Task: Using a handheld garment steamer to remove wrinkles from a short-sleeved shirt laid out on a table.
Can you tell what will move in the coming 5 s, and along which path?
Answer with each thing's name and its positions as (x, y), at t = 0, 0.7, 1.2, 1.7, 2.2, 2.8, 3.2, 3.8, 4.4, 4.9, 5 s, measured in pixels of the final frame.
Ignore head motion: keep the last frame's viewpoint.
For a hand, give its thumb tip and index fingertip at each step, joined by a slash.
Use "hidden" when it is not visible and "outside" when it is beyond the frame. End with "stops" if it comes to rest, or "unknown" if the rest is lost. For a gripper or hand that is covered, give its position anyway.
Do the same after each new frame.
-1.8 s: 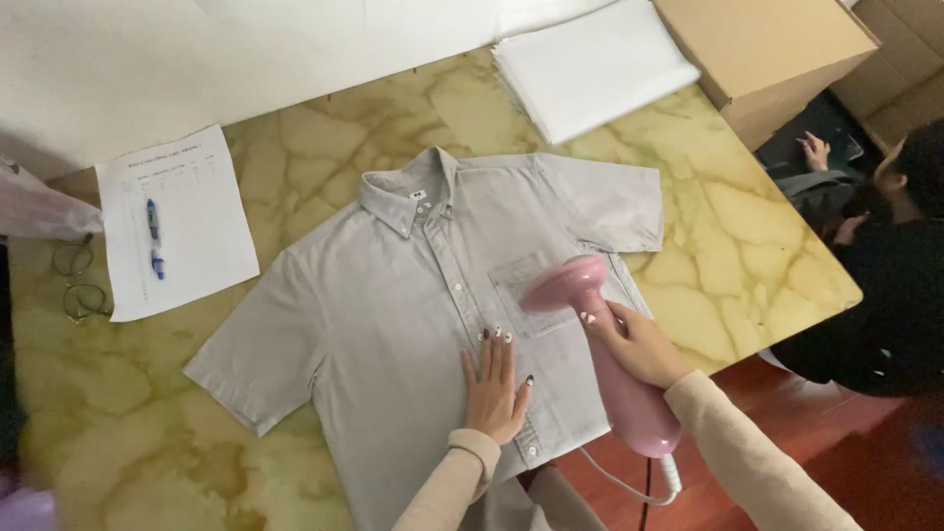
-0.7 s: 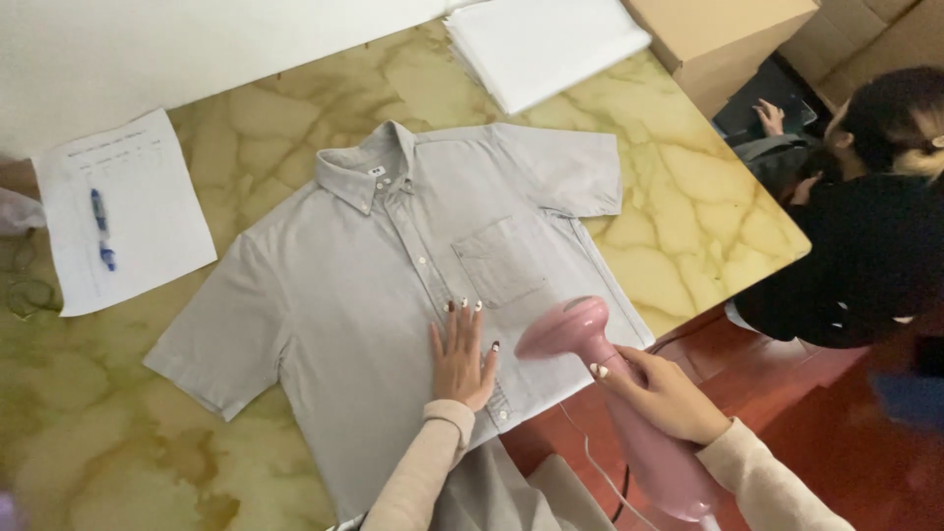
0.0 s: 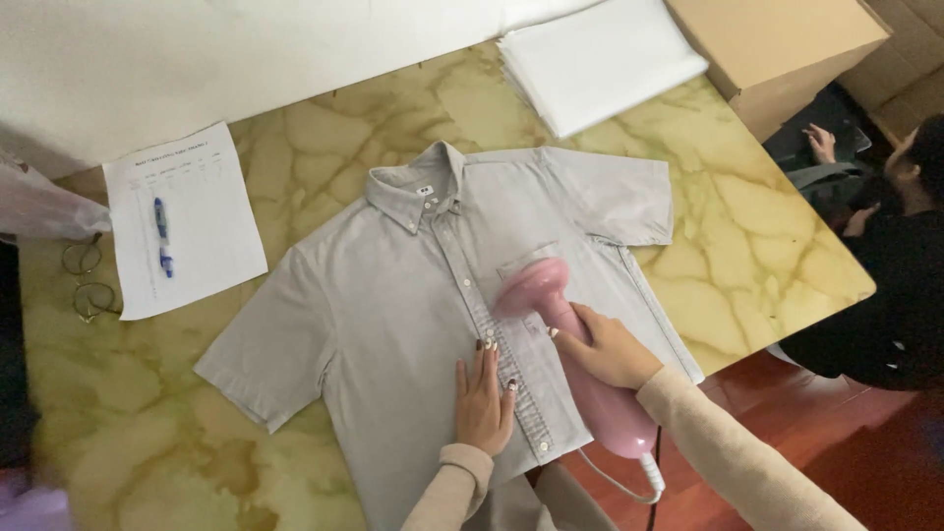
pink handheld garment steamer: (583, 355) outside (664, 425) (567, 319) (525, 236) (528, 197) (600, 295) (679, 455) (728, 431) (687, 353) (705, 374)
left hand: (510, 387)/(495, 349) (521, 388)/(501, 351) (506, 377)/(492, 342) (473, 315)/(460, 277) (481, 270)/(471, 239) (487, 270)/(480, 237) (486, 281)/(481, 252) (547, 365)/(544, 331) (558, 365)/(551, 324) (563, 323)/(554, 288) (568, 328)/(555, 293)
right hand: (555, 331)/(560, 317) (684, 516)/(672, 492) (639, 393)/(623, 375) (531, 296)/(546, 272) (496, 210)/(518, 200) (503, 171)/(522, 160) (570, 282)/(572, 254) (648, 442)/(633, 413) (701, 400)/(686, 378) (659, 327)/(659, 302) (675, 347)/(671, 321)

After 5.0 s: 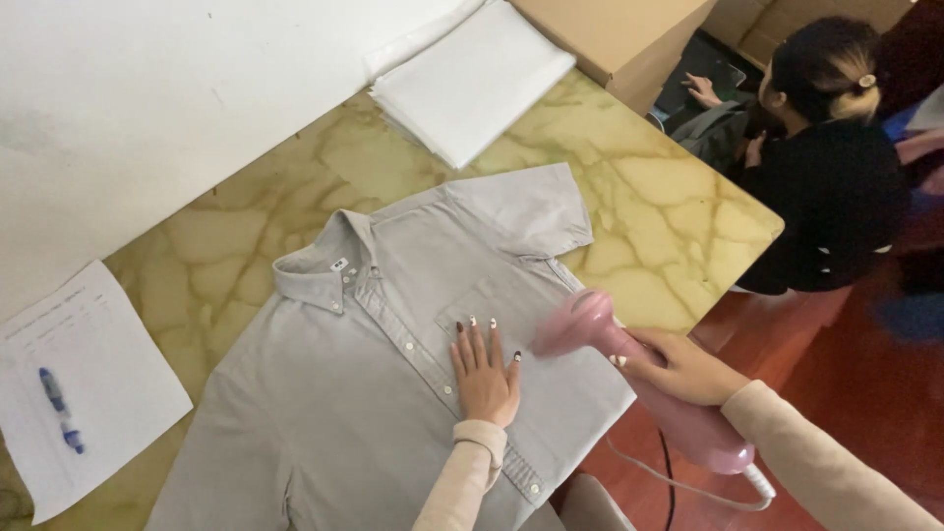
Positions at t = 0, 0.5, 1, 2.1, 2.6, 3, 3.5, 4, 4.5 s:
pink handheld garment steamer: (651, 379) (759, 466) (717, 352) (596, 168) (647, 139) (576, 137) (558, 141) (637, 123) (515, 140)
left hand: (517, 360)/(495, 328) (519, 361)/(495, 326) (517, 335)/(494, 299) (522, 250)/(497, 234) (523, 252)/(498, 231) (473, 254)/(451, 232) (494, 238)/(460, 220) (497, 241)/(459, 220) (484, 239)/(450, 224)
right hand: (614, 362)/(606, 333) (720, 436)/(702, 424) (694, 347)/(681, 333) (576, 188)/(568, 176) (630, 158)/(633, 153) (560, 156)/(560, 156) (547, 160)/(552, 155) (623, 143)/(635, 133) (503, 160)/(495, 147)

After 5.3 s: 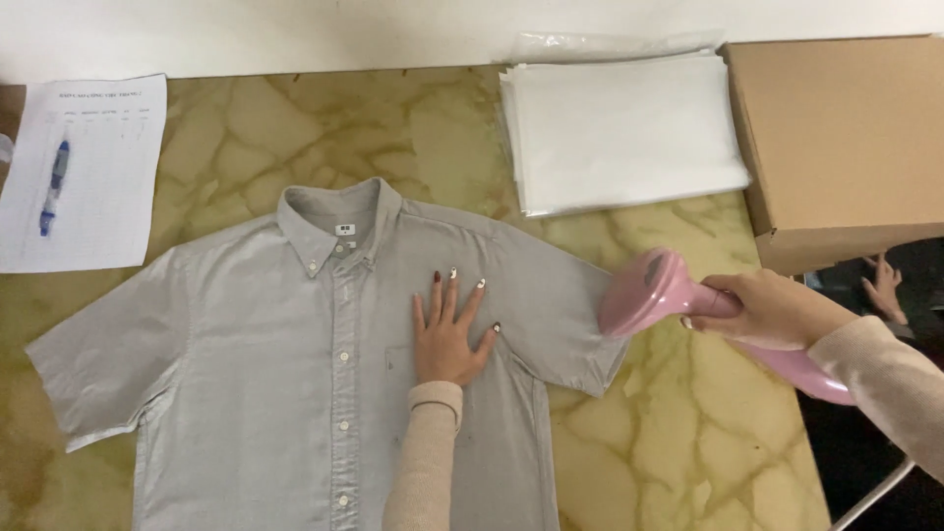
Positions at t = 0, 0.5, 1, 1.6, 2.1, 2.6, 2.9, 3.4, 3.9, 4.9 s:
pink handheld garment steamer: (727, 319) (681, 299) (534, 251) (677, 300) (721, 335) (605, 307) (692, 348) (744, 378) (622, 352) (662, 340)
left hand: (494, 329)/(481, 285) (475, 320)/(447, 280) (474, 323)/(433, 281) (495, 328)/(475, 283) (483, 322)/(475, 283) (473, 319)/(473, 283) (479, 321)/(477, 285) (482, 322)/(477, 283) (478, 320)/(475, 283) (474, 318)/(474, 282)
right hand: (691, 325)/(706, 321) (645, 308)/(661, 305) (498, 263)/(512, 238) (644, 306)/(653, 300) (679, 339)/(700, 336) (573, 318)/(580, 293) (653, 356)/(662, 331) (702, 378)/(702, 368) (588, 353)/(601, 349) (626, 342)/(624, 326)

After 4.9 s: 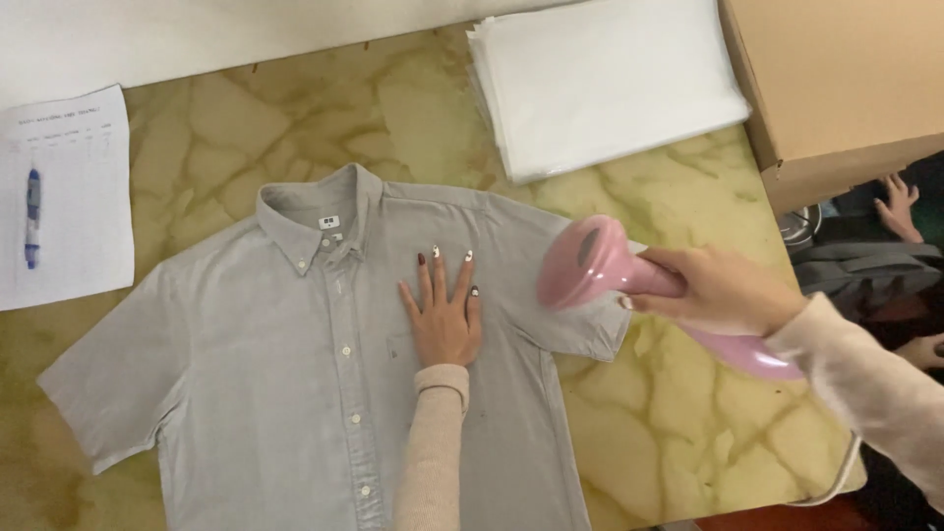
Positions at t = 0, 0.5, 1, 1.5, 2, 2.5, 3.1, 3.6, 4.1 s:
pink handheld garment steamer: (671, 294) (668, 306) (768, 342) (612, 271) (749, 318) (670, 278) (622, 244) (741, 312) (502, 295)
left hand: (475, 294)/(469, 257) (476, 295)/(470, 259) (479, 295)/(469, 258) (474, 292)/(466, 255) (479, 295)/(469, 262) (475, 293)/(467, 259) (475, 293)/(466, 257) (473, 296)/(462, 259) (363, 325)/(313, 302)
right hand: (633, 301)/(629, 283) (632, 323)/(630, 287) (725, 355)/(730, 335) (566, 282)/(586, 267) (698, 327)/(700, 296) (621, 278)/(633, 254) (575, 253)/(586, 227) (687, 302)/(709, 307) (449, 313)/(459, 273)

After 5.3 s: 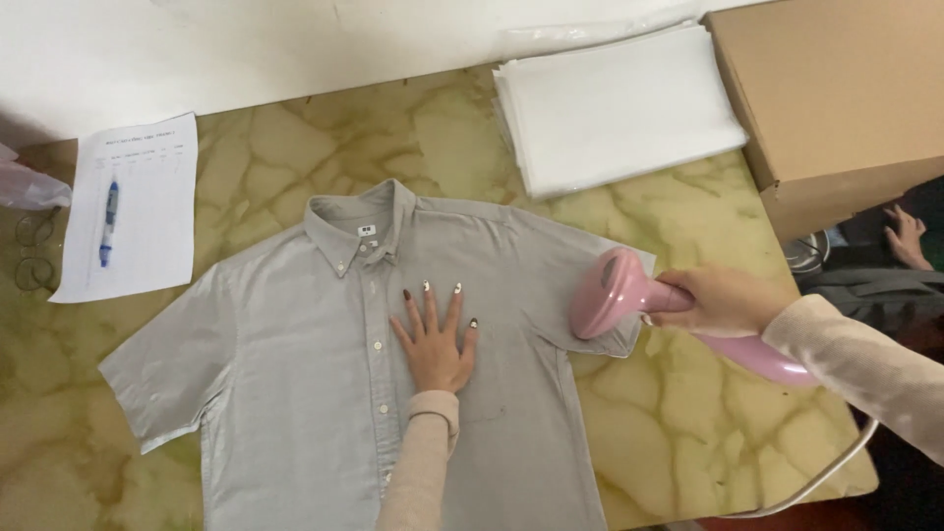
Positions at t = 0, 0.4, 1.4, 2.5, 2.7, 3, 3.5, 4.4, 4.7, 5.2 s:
pink handheld garment steamer: (690, 313) (756, 334) (504, 226) (751, 291) (700, 260) (607, 229) (688, 250) (622, 294) (680, 318) (738, 343)
left hand: (474, 328)/(459, 292) (477, 327)/(459, 291) (393, 266)/(394, 240) (497, 250)/(481, 221) (497, 249)/(491, 222) (511, 289)/(495, 260) (538, 304)/(507, 267) (533, 353)/(514, 315) stops
right hand: (652, 325)/(652, 296) (704, 338)/(725, 331) (469, 244)/(485, 227) (709, 299)/(711, 279) (657, 265)/(661, 247) (570, 233)/(574, 216) (648, 256)/(658, 242) (570, 293)/(581, 263) (631, 316)/(635, 287) (680, 338)/(681, 305)

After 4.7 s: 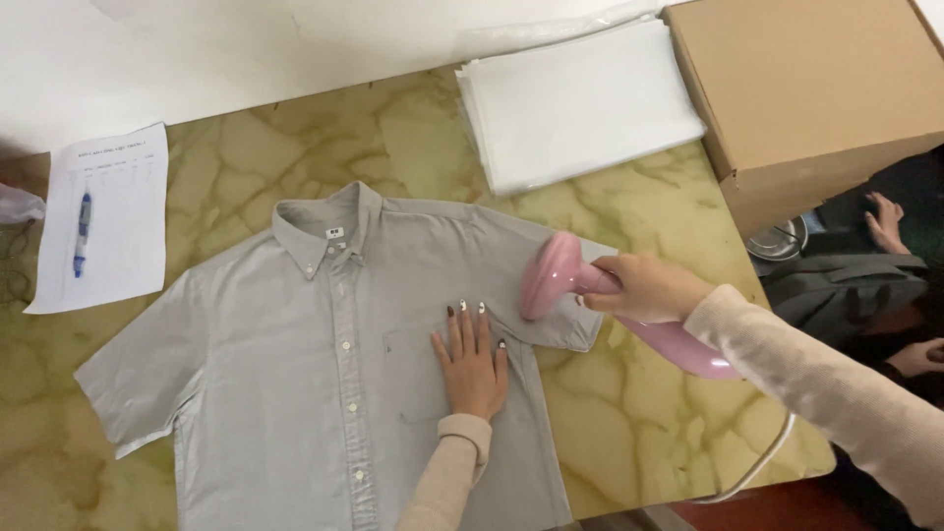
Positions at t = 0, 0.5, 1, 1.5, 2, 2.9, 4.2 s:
pink handheld garment steamer: (630, 304) (681, 325) (612, 326) (683, 345) (626, 305) (694, 322) (653, 295)
left hand: (503, 348)/(482, 311) (499, 348)/(479, 314) (502, 351)/(493, 314) (508, 353)/(509, 318) (503, 354)/(480, 315) (518, 360)/(517, 323) (479, 347)/(459, 313)
right hand: (581, 303)/(589, 275) (624, 322)/(629, 291) (564, 329)/(567, 296) (635, 344)/(638, 312) (582, 302)/(584, 294) (649, 322)/(645, 305) (612, 291)/(608, 279)

